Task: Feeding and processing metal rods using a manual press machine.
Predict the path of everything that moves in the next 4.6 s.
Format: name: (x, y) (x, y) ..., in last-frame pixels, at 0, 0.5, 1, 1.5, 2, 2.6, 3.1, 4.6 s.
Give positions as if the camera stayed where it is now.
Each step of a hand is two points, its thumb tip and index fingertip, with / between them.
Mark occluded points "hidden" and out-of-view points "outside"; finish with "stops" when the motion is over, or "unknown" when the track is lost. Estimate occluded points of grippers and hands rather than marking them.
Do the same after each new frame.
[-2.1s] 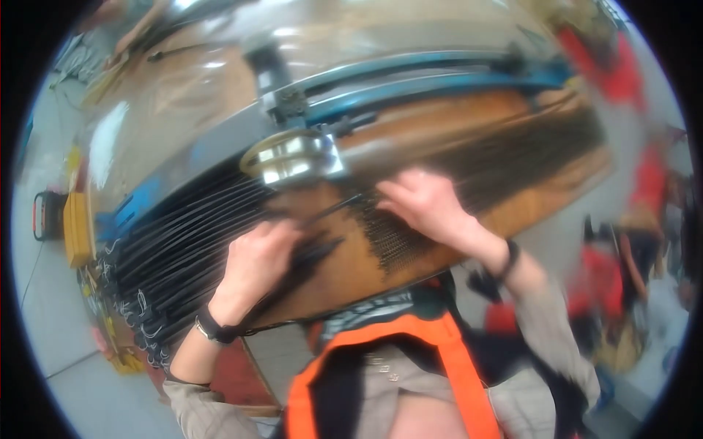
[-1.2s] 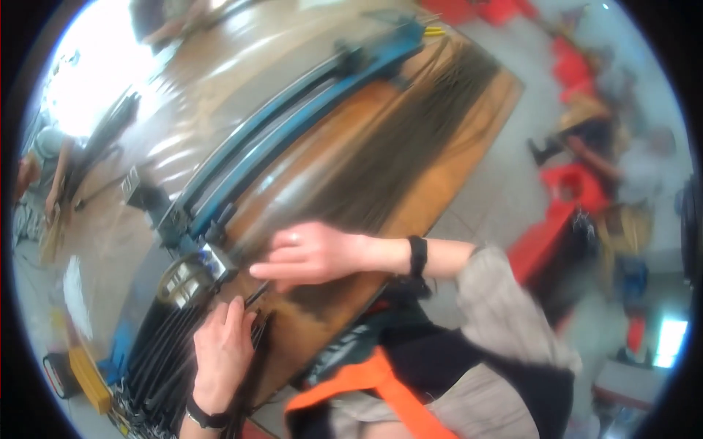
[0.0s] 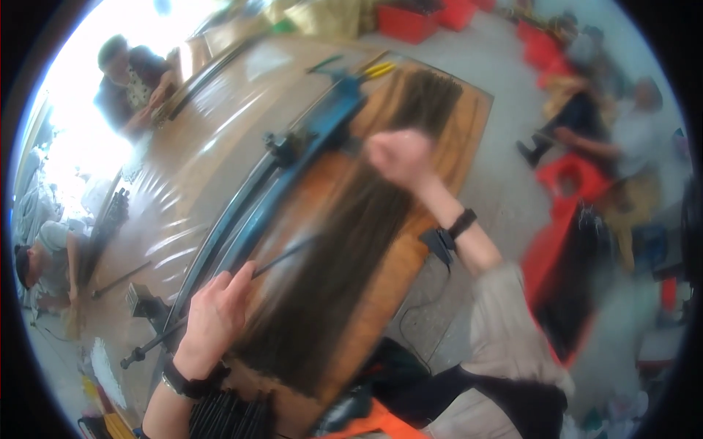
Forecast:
black umbrella shaft: (220, 296) (166, 349) (160, 379) (171, 391) (182, 411) (208, 420) (209, 414) (148, 429)
long thin coil spring: (368, 181) (301, 243) (256, 303) (242, 311) (243, 337) (259, 358) (262, 358) (140, 352)
left hand: (242, 289)/(251, 265) (181, 334)/(182, 310) (173, 377)/(170, 355) (180, 391)/(172, 367) (197, 403)/(194, 390) (223, 411)/(222, 407) (215, 404)/(212, 394) (149, 415)/(142, 407)
right hand: (372, 147)/(372, 146) (300, 257)/(290, 237) (263, 323)/(254, 319) (239, 316)/(241, 314) (241, 341)/(245, 334) (259, 361)/(265, 355) (258, 341)/(245, 327) (213, 233)/(209, 236)

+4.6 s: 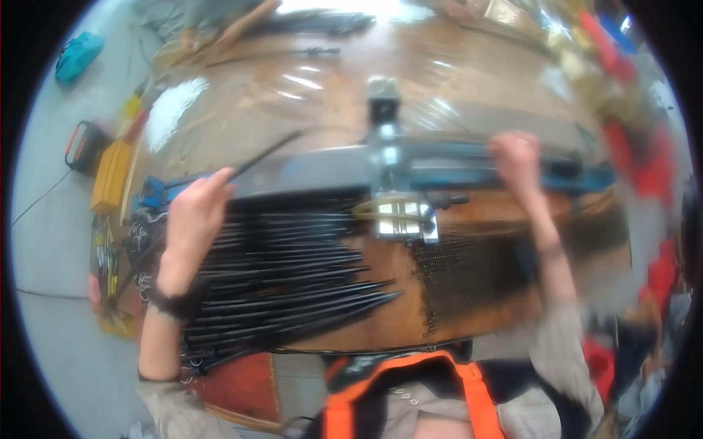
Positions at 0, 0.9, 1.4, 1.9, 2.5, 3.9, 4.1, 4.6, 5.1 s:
black umbrella shaft: (203, 198) (275, 162) (289, 161) (277, 136) hidden hidden hidden (282, 74) (282, 74)
black umbrella shaft: hidden hidden hidden hidden (279, 295) (471, 179) (470, 180) (383, 184) (219, 133)
long thin coil spring: hidden hidden hidden hidden (503, 249) (573, 224) (561, 217) (511, 220) (364, 44)
press slider with guide rod: (562, 168) (542, 165) (482, 141) stops
left hand: (230, 186)/(232, 171) (343, 151)/(332, 156) (339, 150)/(330, 154) (323, 133)/(319, 130) (343, 283)/(330, 284) (478, 198)/(505, 184) (477, 191)/(505, 177) (406, 192)/(448, 176) (241, 135)/(246, 115)
right hand: (497, 145)/(493, 143) (516, 184)/(512, 173) (458, 212)/(459, 197) (438, 261)/(443, 245) (430, 261)/(433, 257) (570, 214)/(584, 204) (559, 204)/(572, 191) (508, 218)/(513, 197) (498, 174)/(496, 162)

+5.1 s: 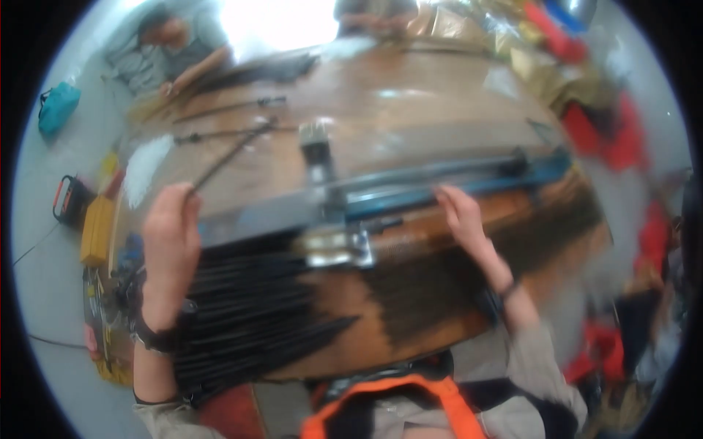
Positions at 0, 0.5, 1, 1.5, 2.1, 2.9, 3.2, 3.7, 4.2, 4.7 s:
black umbrella shaft: (181, 206) (166, 261) (201, 245) (247, 209) (260, 209) (252, 198) (215, 180) (219, 160) (223, 140) (228, 119)
black umbrella shaft: hidden hidden hidden hidden hidden hidden hidden (238, 316) (263, 340) (322, 262)
long thin coil spring: hidden hidden hidden hidden hidden hidden hidden (438, 270) (445, 273) (471, 236)
press slider with guide rod: (514, 165) (501, 167) (506, 161) (511, 158) (499, 172) (506, 160) stops
left hand: (197, 206)/(199, 190) (161, 267)/(157, 251) (209, 240)/(211, 229) (291, 199)/(283, 202) (297, 200)/(287, 202) (287, 195)/(285, 197) (257, 189)/(253, 182) (281, 307)/(272, 302) (336, 319)/(331, 315) (334, 271)/(353, 249)
right hand: (435, 196)/(431, 184) (298, 183)/(299, 180) (447, 160)/(443, 159) (482, 162)/(483, 161) (459, 185)/(455, 173) (384, 235)/(387, 220) (387, 298)/(392, 281) (364, 298)/(368, 291) (381, 299)/(376, 288) (439, 246)/(445, 223)

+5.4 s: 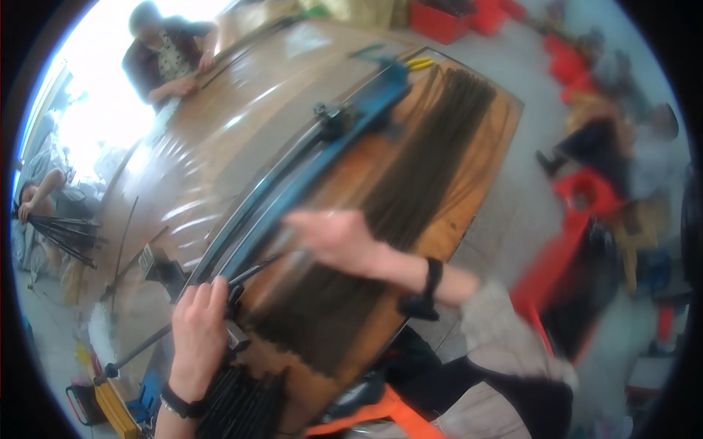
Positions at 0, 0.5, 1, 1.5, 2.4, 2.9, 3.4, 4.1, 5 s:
black umbrella shaft: (192, 313) (165, 358) (178, 375) (111, 376) (142, 423) (146, 413) (155, 347) (160, 343) (144, 328)
long thin coil spring: (313, 233) (253, 262) (254, 299) (81, 287) hidden hidden hidden hidden hidden
press slider with guide rod: (335, 121) (335, 121) (335, 121) (335, 121) (312, 145) (307, 147) (344, 116) (329, 116) (329, 116)
left hand: (211, 303)/(219, 267) (182, 349)/(176, 321) (193, 369)/(189, 340) (121, 382)/(111, 370) (141, 420)/(130, 411) (147, 406)/(137, 396) (175, 316)/(172, 309) (175, 310)/(176, 315) (158, 309)/(157, 304)
right hand: (300, 246)/(290, 213) (266, 266)/(262, 252) (254, 306)/(242, 292) (240, 249)/(233, 236) (165, 300)/(167, 297) (181, 284)/(182, 285) (302, 147)/(300, 145) (277, 246)/(259, 240) (303, 334)/(287, 315)

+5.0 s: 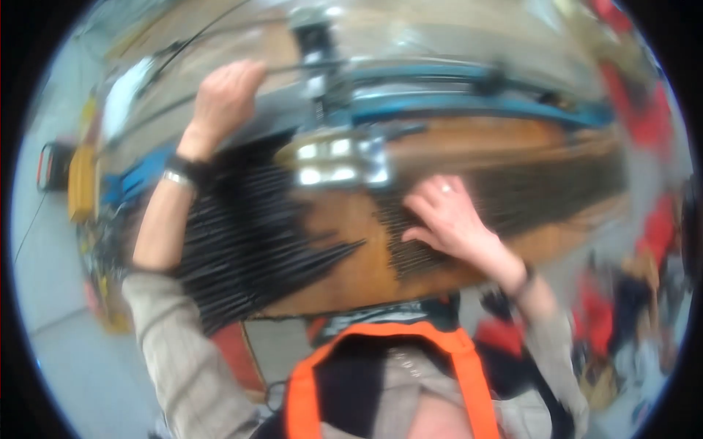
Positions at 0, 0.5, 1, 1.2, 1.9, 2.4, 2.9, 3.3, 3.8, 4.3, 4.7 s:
black umbrella shaft: hidden (228, 256) (245, 260) (259, 266) (285, 233) (332, 184) (422, 110) (446, 108) (311, 95) (260, 129) (137, 114)
long thin coil spring: hidden (497, 200) (492, 204) (503, 197) (497, 209) (523, 201) (554, 162) (548, 167) (527, 139) (485, 128) outside
left hand: (255, 80)/(259, 74) (259, 241)/(247, 228) (305, 239)/(299, 234) (336, 240)/(332, 234) (341, 234)/(349, 222) (374, 187)/(402, 167) (444, 130)/(481, 117) (458, 124)/(492, 114) (329, 111)/(378, 83) (276, 143)/(317, 106) (146, 116)/(150, 97)
right hand: (406, 222)/(412, 193) (407, 216)/(411, 209) (409, 211)/(404, 207) (421, 216)/(414, 213) (411, 229)/(405, 196) (458, 203)/(475, 167) (547, 153)/(561, 131) (534, 164)/(553, 140) (532, 143)/(520, 135) (463, 146)/(468, 119) (448, 106)/(444, 92)

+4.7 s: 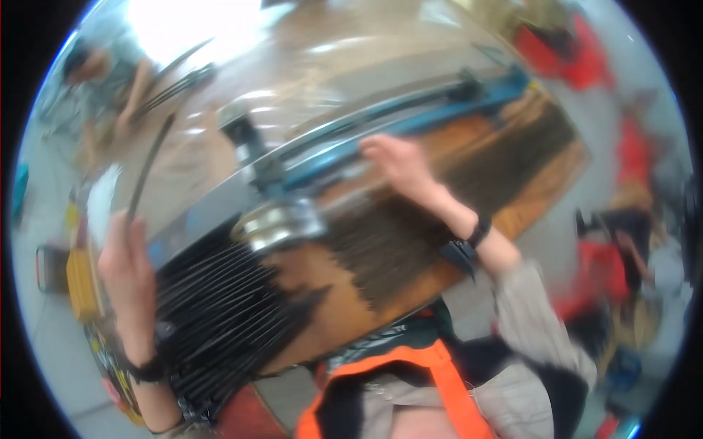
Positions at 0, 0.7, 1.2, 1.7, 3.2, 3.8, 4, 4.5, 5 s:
black umbrella shaft: (129, 225) (137, 283) (176, 221) (181, 220) (179, 187) hidden hidden hidden hidden
black umbrella shaft: hidden hidden hidden hidden hidden (266, 345) (280, 332) (297, 331) (261, 277)
long thin coil spring: (183, 101) (155, 171) hidden hidden hidden hidden hidden hidden hidden
long thin coil spring: hidden hidden hidden hidden (471, 227) (446, 228) (458, 217) (476, 228) (450, 216)
left hand: (136, 226)/(135, 211) (143, 278)/(138, 269) (225, 191)/(220, 191) (238, 180)/(233, 187) (208, 193)/(200, 180) (311, 306)/(305, 301) (317, 308)/(313, 300) (333, 315)/(332, 307) (332, 264)/(323, 264)
right hand: (362, 153)/(355, 143) (241, 173)/(240, 171) (435, 92)/(436, 92) (437, 95)/(437, 93) (410, 293)/(400, 287) (384, 267)/(374, 254) (375, 269)/(383, 261) (378, 288)/(370, 272) (386, 258)/(359, 229)

